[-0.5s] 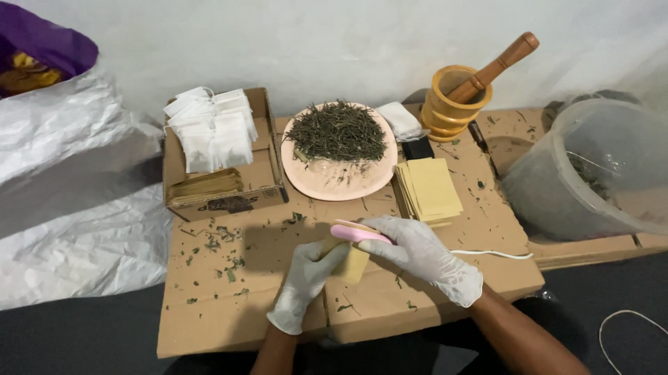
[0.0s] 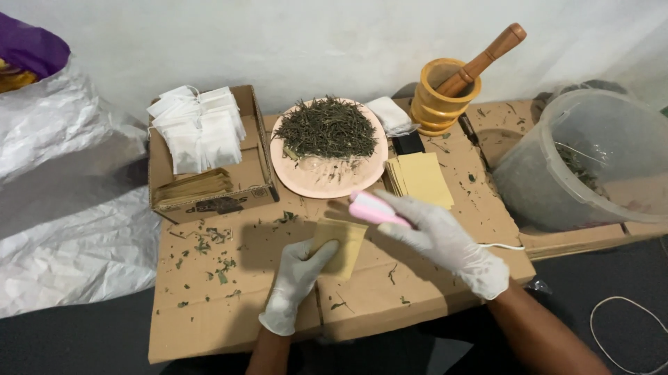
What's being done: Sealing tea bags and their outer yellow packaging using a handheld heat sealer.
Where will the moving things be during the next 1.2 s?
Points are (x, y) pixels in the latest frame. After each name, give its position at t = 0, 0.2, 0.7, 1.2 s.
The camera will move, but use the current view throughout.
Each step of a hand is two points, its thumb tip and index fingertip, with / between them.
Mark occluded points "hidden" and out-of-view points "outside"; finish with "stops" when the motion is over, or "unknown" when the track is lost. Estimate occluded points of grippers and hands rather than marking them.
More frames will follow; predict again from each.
pink handheld heat sealer: (378, 211) (419, 183) (481, 156) (462, 169)
yellow paper tea packet: (339, 246) (336, 247) (323, 240) (243, 208)
left hand: (340, 241)/(337, 260) (337, 241)/(336, 259) (323, 234)/(326, 255) (242, 219)/(250, 209)
right hand: (380, 224)/(374, 193) (413, 201)/(416, 163) (466, 172)/(487, 150) (457, 180)/(475, 177)

